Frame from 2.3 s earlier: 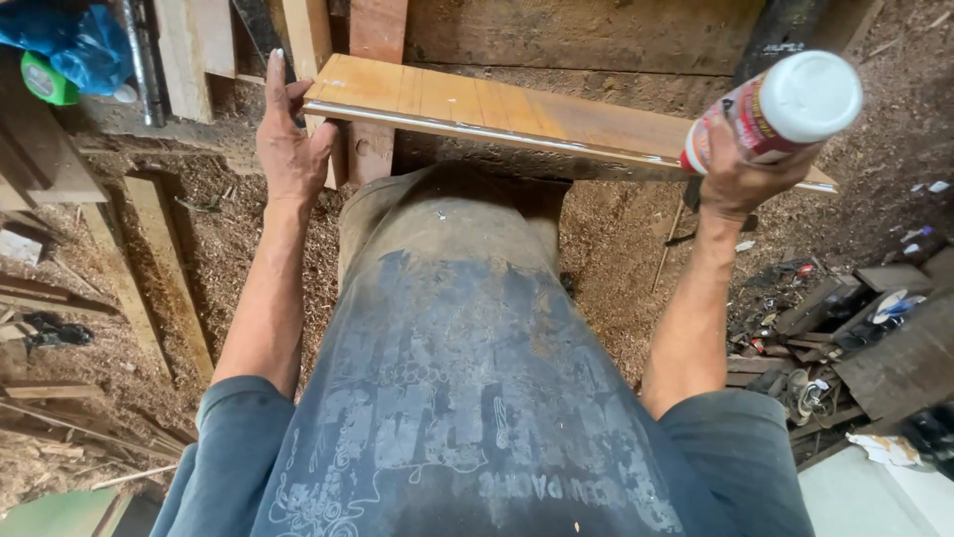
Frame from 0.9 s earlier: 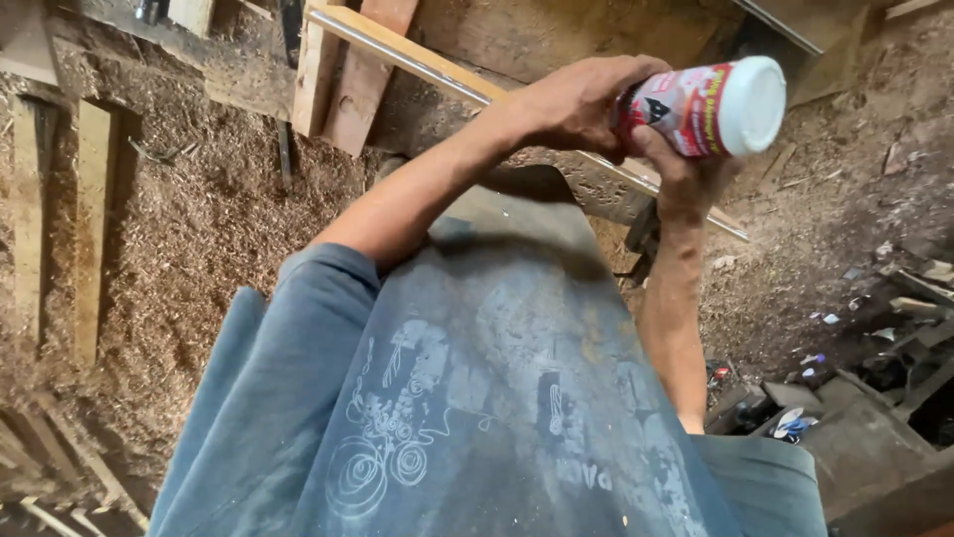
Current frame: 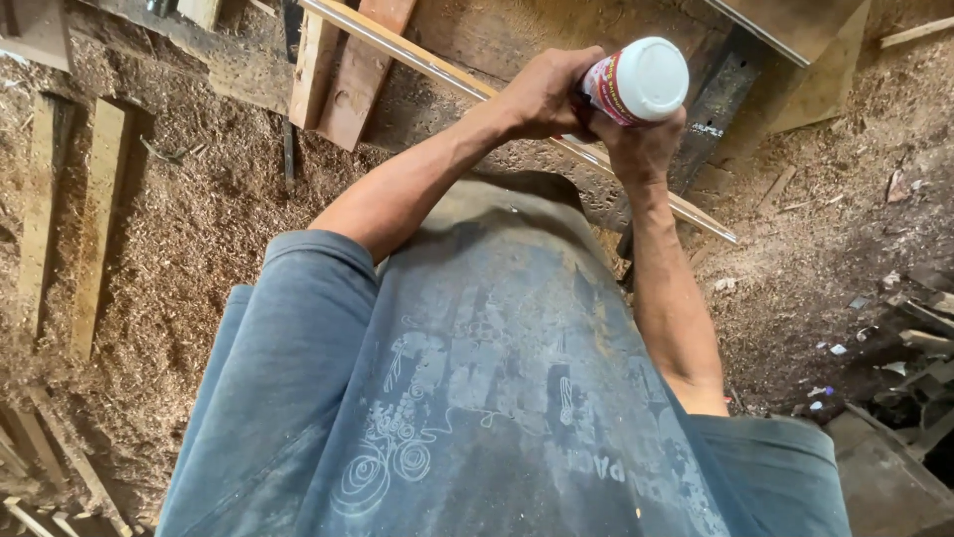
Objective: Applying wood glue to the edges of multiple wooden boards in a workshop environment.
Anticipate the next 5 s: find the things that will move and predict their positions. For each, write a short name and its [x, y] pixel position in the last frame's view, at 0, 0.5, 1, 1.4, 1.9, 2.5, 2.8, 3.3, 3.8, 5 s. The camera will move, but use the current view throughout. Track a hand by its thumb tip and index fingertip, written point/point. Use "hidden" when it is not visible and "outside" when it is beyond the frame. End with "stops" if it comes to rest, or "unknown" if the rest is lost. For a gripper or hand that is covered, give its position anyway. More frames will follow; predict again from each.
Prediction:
white glue bottle with red cap: [623, 90] [633, 98] [686, 127] [732, 152] [785, 189] [842, 243] [882, 275] [622, 22] outside outside
left hand: [591, 137]/[600, 85] [598, 144]/[613, 93] [645, 168]/[672, 118] [688, 188]/[712, 149] [734, 215]/[757, 184] [790, 259]/[825, 234] [820, 281]/[865, 254] [580, 79]/[592, 16] outside unknown
right hand: [592, 102]/[630, 65] [604, 111]/[638, 73] [652, 137]/[694, 109] [698, 161]/[769, 141] [756, 193]/[804, 166] [809, 237]/[867, 220] [835, 257]/[895, 249] [579, 39]/outside outside outside

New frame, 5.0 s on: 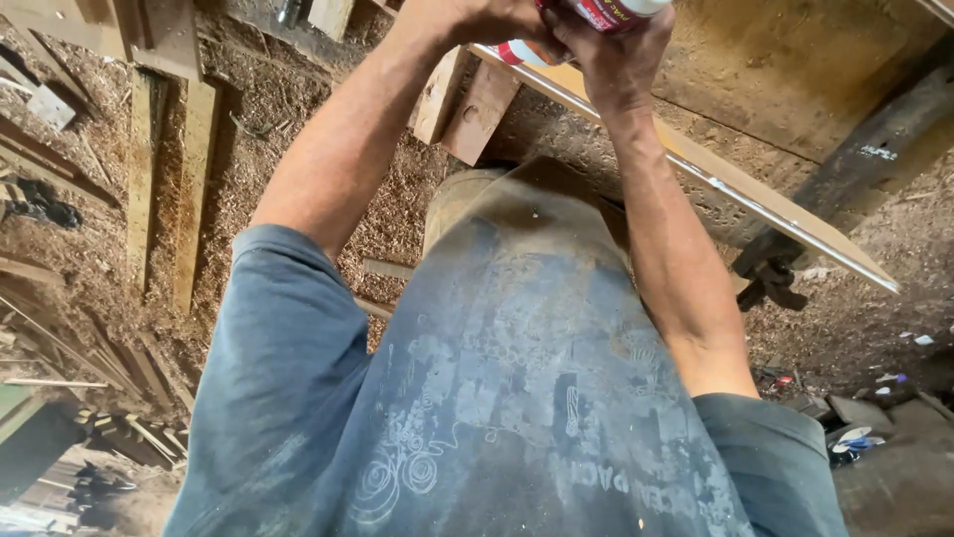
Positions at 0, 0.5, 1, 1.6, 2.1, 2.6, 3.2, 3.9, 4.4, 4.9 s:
white glue bottle with red cap: [589, 18] [664, 48] [725, 89] [777, 140] [823, 188] [914, 268] outside outside outside outside
right hand: [547, 10]/outside [625, 59]/[717, 6] [673, 99]/[758, 64] [730, 137]/[819, 118] [779, 175]/[853, 159] [855, 245]/[937, 245] [596, 24]/outside [566, 7]/outside [572, 8]/outside [595, 16]/outside

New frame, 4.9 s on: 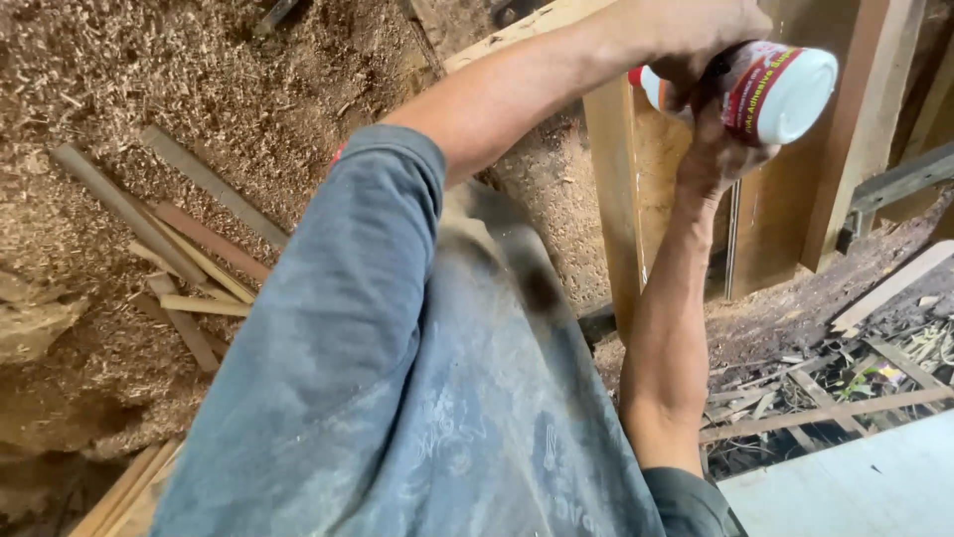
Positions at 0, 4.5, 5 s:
white glue bottle with red cap: [753, 90] [735, 284] [721, 289]
right hand: [719, 88]/[772, 79] [731, 277]/[762, 301] [701, 287]/[737, 295]

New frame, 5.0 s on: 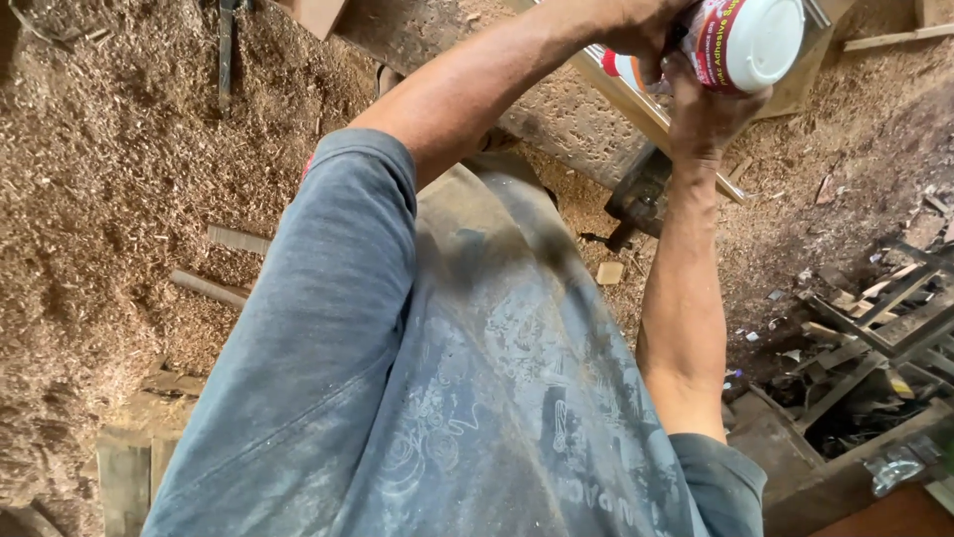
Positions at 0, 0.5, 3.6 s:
white glue bottle with red cap: [720, 42] [727, 63] [821, 297]
right hand: [683, 57]/[756, 34] [694, 89]/[772, 63] [805, 279]/[812, 279]

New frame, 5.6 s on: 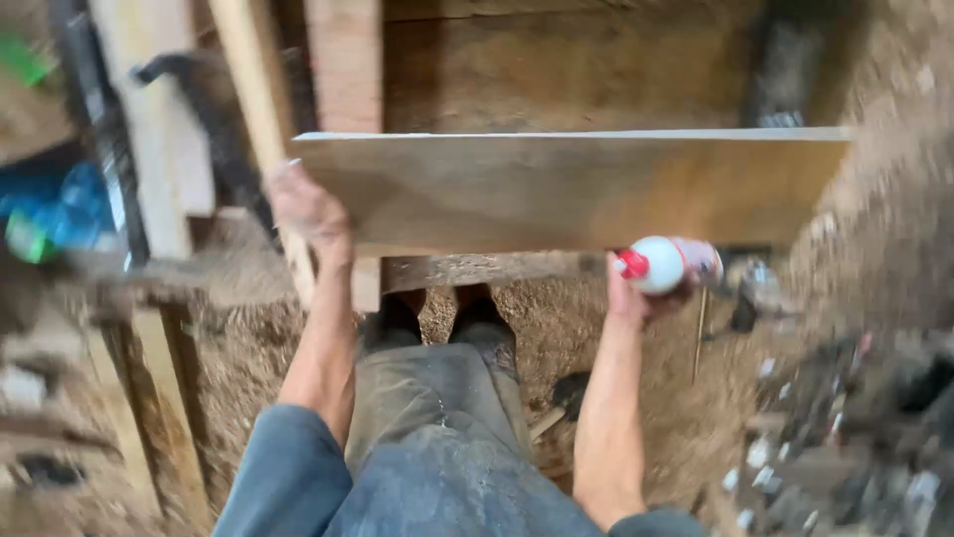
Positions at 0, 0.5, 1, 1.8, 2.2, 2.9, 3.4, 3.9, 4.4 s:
white glue bottle with red cap: [671, 264] [666, 301] [227, 284] [18, 308] [49, 326] outside [335, 340] [619, 292] [471, 419]
orange and grey-brown wooden board: [559, 191] [496, 178] stops
golden-brown grained wooden board: hidden outside outside outside outside outside [201, 306] [559, 249] [544, 227]
left hand: [285, 176]/[297, 180] [213, 327]/[204, 316] outside [27, 313]/[59, 327] outside/[40, 346] outside outside/[10, 382] [307, 235]/[313, 256] [500, 468]/[477, 386]
right hand: [697, 285]/[680, 264] [663, 291]/[653, 261] [221, 288]/[210, 248] outside/[10, 284] [20, 311]/[44, 304] outside [354, 345]/[357, 342] [644, 296]/[633, 275] [511, 420]/[484, 407]

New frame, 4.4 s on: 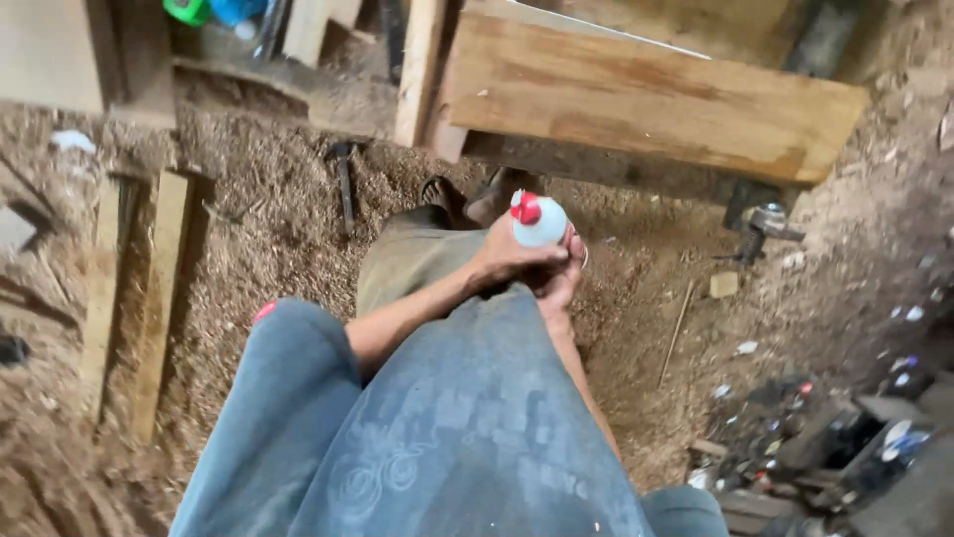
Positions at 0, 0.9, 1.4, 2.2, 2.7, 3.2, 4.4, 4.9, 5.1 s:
white glue bottle with red cap: [543, 227] [735, 288] [584, 227] [462, 197] [459, 189] [459, 191] [535, 203] [648, 222] [687, 227]
left hand: [569, 253]/[554, 199] [637, 132]/[626, 89] [526, 265]/[519, 224] [472, 178]/[464, 201] [469, 168]/[461, 195] [466, 169]/[459, 199] [541, 189]/[533, 207] [659, 207]/[651, 221] [703, 208]/[687, 223]
right hand: [575, 233]/[549, 229] [712, 303]/[717, 281] [595, 223]/[586, 214] [459, 175]/[464, 193] [456, 167]/[461, 189] [454, 171]/[460, 194] [527, 183]/[528, 198] [652, 199]/[638, 208] [693, 205]/[676, 213]

